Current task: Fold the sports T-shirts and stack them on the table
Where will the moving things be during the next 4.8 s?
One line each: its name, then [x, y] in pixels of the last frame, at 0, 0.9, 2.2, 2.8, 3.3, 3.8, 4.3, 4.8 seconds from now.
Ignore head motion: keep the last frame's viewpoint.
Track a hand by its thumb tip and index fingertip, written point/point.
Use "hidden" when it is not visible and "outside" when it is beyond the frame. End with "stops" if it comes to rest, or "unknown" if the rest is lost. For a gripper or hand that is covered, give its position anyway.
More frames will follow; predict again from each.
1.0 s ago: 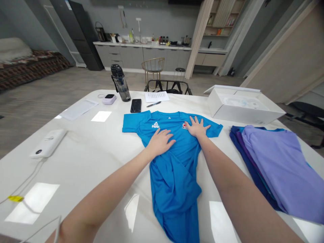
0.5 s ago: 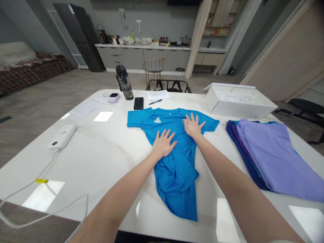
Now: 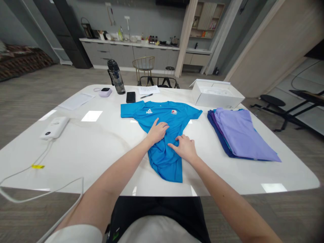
bright blue sports T-shirt: [166, 134] [161, 140] [164, 145] [166, 146] [163, 144] [162, 143] [165, 139] [161, 137]
left hand: [165, 130]/[170, 127] [125, 175]/[130, 179] [158, 136]/[156, 127] [156, 119]/[153, 113] [143, 110]/[135, 108] [140, 109]/[133, 106] [153, 108]/[149, 102] [151, 107]/[151, 104]
right hand: [170, 142]/[177, 140] [176, 170]/[179, 169] [176, 139]/[177, 131] [177, 119]/[180, 114] [187, 112]/[194, 112] [184, 109]/[188, 107] [172, 105]/[173, 100] [158, 103]/[161, 101]

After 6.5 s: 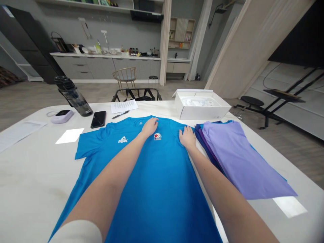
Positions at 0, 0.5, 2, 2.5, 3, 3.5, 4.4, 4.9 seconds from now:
bright blue sports T-shirt: [147, 171] [151, 168] [132, 174] [132, 174] [132, 177] [131, 185] [122, 200] [122, 200]
left hand: [157, 122]/[159, 120] [162, 119]/[162, 118] [131, 137]/[134, 135] [118, 125]/[117, 118] [131, 139]/[131, 131] [131, 139]/[130, 131] [144, 175]/[150, 170] [152, 178]/[156, 174]
right hand: [181, 130]/[186, 127] [187, 131]/[188, 132] [146, 121]/[146, 121] [147, 114]/[150, 112] [140, 124]/[144, 119] [138, 161]/[139, 150] [163, 198]/[160, 190] outside/[197, 241]

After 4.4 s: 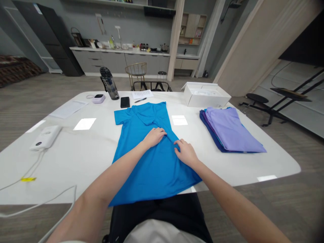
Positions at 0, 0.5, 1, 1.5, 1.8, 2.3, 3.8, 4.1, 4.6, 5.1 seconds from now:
bright blue sports T-shirt: [149, 148] [150, 147] [148, 151] [146, 147] [146, 147] [148, 148] [145, 145] [145, 143] [144, 140] [156, 142]
left hand: [163, 136]/[167, 135] [168, 138]/[170, 137] [157, 127]/[161, 127] [157, 190]/[161, 181] [154, 193]/[158, 190] [161, 187]/[169, 186] [119, 114]/[115, 111] [117, 114]/[116, 115] [117, 105]/[116, 107] [159, 109]/[160, 108]
right hand: [176, 148]/[174, 145] [199, 169]/[197, 169] [170, 174]/[168, 173] [174, 191]/[174, 184] [177, 191]/[178, 189] [182, 186]/[184, 187] [137, 111]/[136, 110] [136, 108]/[136, 106] [138, 103]/[137, 104] [165, 102]/[163, 105]

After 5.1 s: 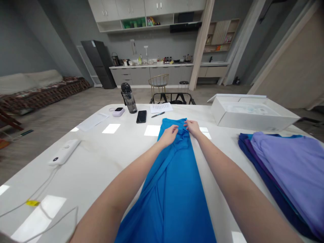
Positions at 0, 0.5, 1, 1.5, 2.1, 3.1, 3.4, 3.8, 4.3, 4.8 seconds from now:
bright blue sports T-shirt: [172, 173] [175, 176] [173, 179] [173, 185] [173, 187] [174, 203] [176, 203] [177, 197] stops
left hand: [178, 130]/[180, 128] [169, 132]/[169, 129] [169, 133]/[168, 128] [168, 133]/[169, 130] [157, 183]/[155, 180] outside outside outside/[184, 232] outside/[187, 216] [154, 242]/outside
right hand: [186, 119]/[184, 123] [189, 131]/[188, 129] [181, 141]/[182, 136] [179, 150]/[182, 143] [179, 151]/[183, 143] [176, 176]/[170, 172] [179, 182]/[172, 177] [178, 195]/[179, 180] [182, 200]/[177, 181] [194, 227]/[188, 217]

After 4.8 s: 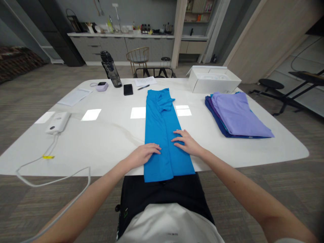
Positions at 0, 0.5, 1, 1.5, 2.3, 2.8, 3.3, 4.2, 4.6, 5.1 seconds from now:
bright blue sports T-shirt: [164, 132] [165, 131] [164, 128] [164, 126] [162, 112] [160, 106] [160, 107] [160, 104] stops
left hand: [153, 152]/[161, 155] [150, 161]/[156, 166] [152, 153]/[157, 152] [150, 143]/[154, 144] [151, 99]/[151, 101] [150, 89]/[145, 85] [151, 95]/[150, 93] [164, 106]/[163, 102] [163, 109]/[164, 105] [147, 117]/[145, 114]
right hand: [175, 144]/[172, 142] [186, 158]/[185, 159] [186, 147]/[181, 146] [187, 142]/[182, 144] [175, 101]/[175, 104] [169, 89]/[173, 87] [167, 96]/[168, 94] [166, 112]/[166, 108] [168, 112]/[169, 108] [174, 114]/[176, 117]

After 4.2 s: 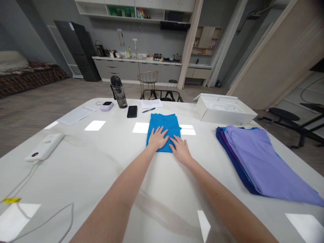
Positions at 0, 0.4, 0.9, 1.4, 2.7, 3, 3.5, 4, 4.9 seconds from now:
bright blue sports T-shirt: [164, 132] [164, 133] [164, 134] [164, 138] [167, 172] [168, 190] [167, 181] [168, 180] [300, 214]
left hand: [169, 136]/[168, 130] [167, 140]/[168, 135] [148, 148]/[146, 143] [147, 155]/[144, 159] [145, 199]/[134, 203] [147, 232]/[131, 238] [152, 150]/[146, 148] [157, 146]/[154, 145] [285, 179]/[271, 170]
right hand: [171, 144]/[170, 138] [173, 145]/[174, 139] [179, 148]/[182, 151] [182, 156]/[185, 161] [186, 196]/[197, 198] [191, 210]/[205, 215] [177, 151]/[183, 150] [182, 150]/[182, 148] outside

